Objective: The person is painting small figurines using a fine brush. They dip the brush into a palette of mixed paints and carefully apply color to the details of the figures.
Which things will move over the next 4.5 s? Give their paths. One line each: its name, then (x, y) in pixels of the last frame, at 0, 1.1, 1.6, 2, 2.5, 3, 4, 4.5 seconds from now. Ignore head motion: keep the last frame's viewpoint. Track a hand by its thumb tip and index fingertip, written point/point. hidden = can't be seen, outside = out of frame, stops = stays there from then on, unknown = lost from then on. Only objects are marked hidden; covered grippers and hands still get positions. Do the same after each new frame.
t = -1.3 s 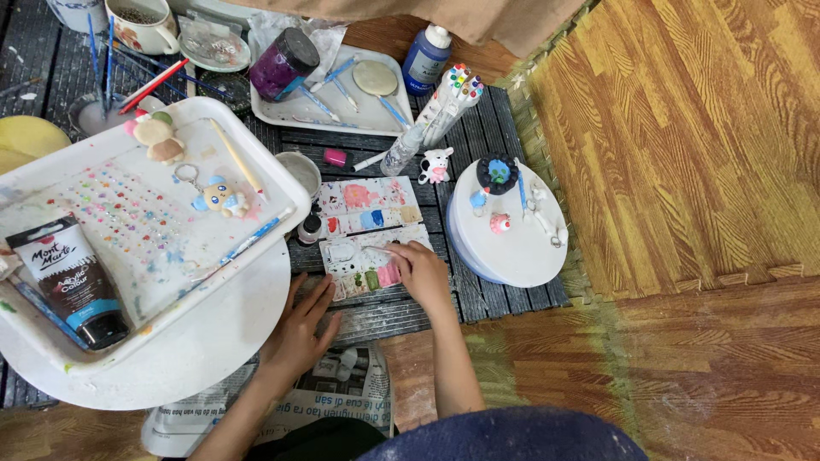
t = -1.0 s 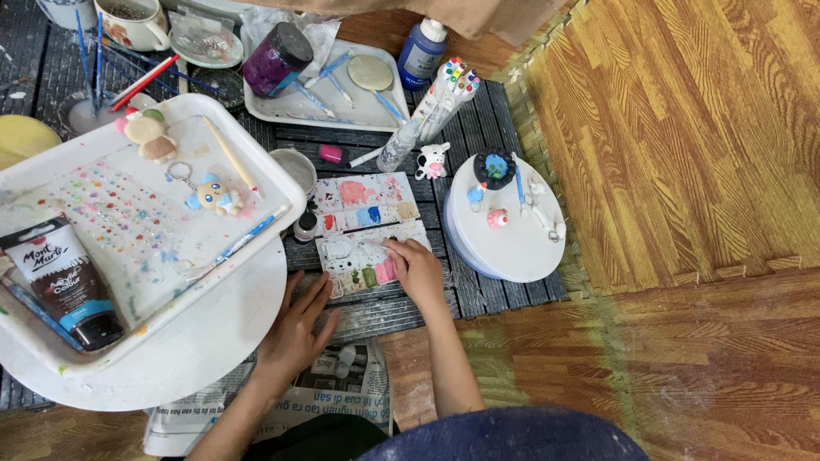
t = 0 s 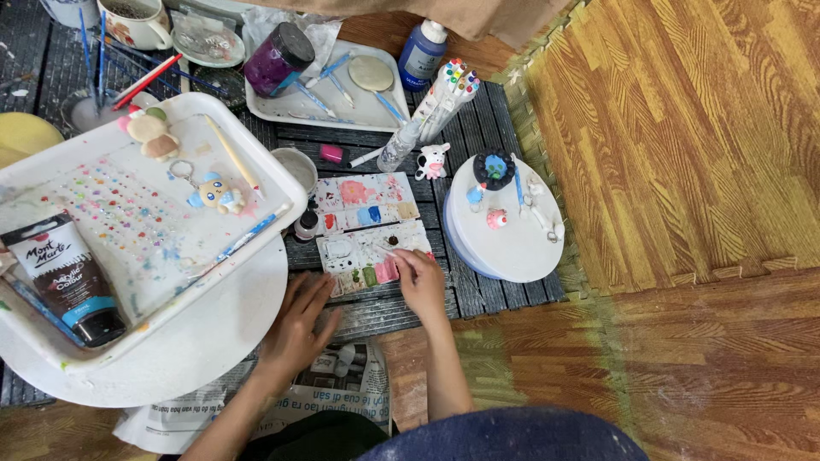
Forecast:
small thin paint brush: (389, 254) (369, 236) (380, 317) (375, 254) stops
left hand: (337, 312)/(331, 281) (309, 362)/(305, 354) (317, 349)/(317, 330) (345, 302)/(333, 266) stops
right hand: (398, 261)/(393, 252) (367, 248)/(377, 237) (363, 320)/(366, 310) (385, 258)/(385, 257) (377, 254)/(383, 248) (376, 254)/(380, 252) (387, 251)/(391, 247) (382, 253)/(389, 249)

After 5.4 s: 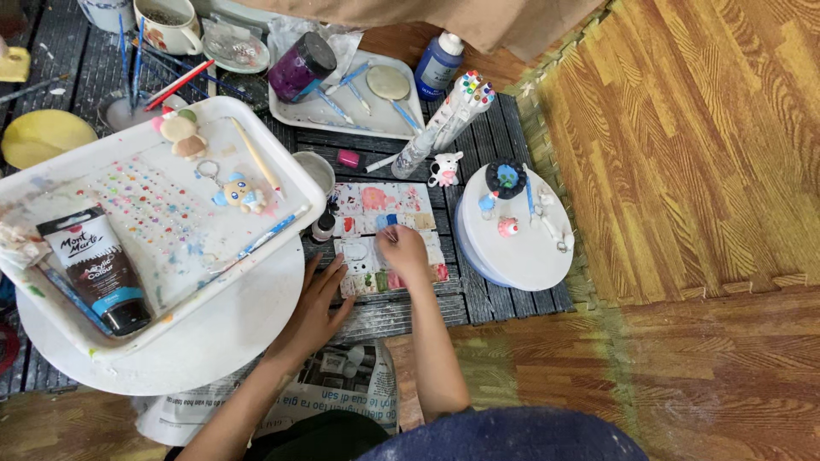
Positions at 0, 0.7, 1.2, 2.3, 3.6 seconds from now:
small thin paint brush: (389, 236) (381, 245) (386, 242) (395, 312) (439, 258)
right hand: (376, 235)/(381, 235) (370, 247)/(376, 243) (382, 248)/(384, 244) (389, 313)/(384, 313) (433, 256)/(437, 249)

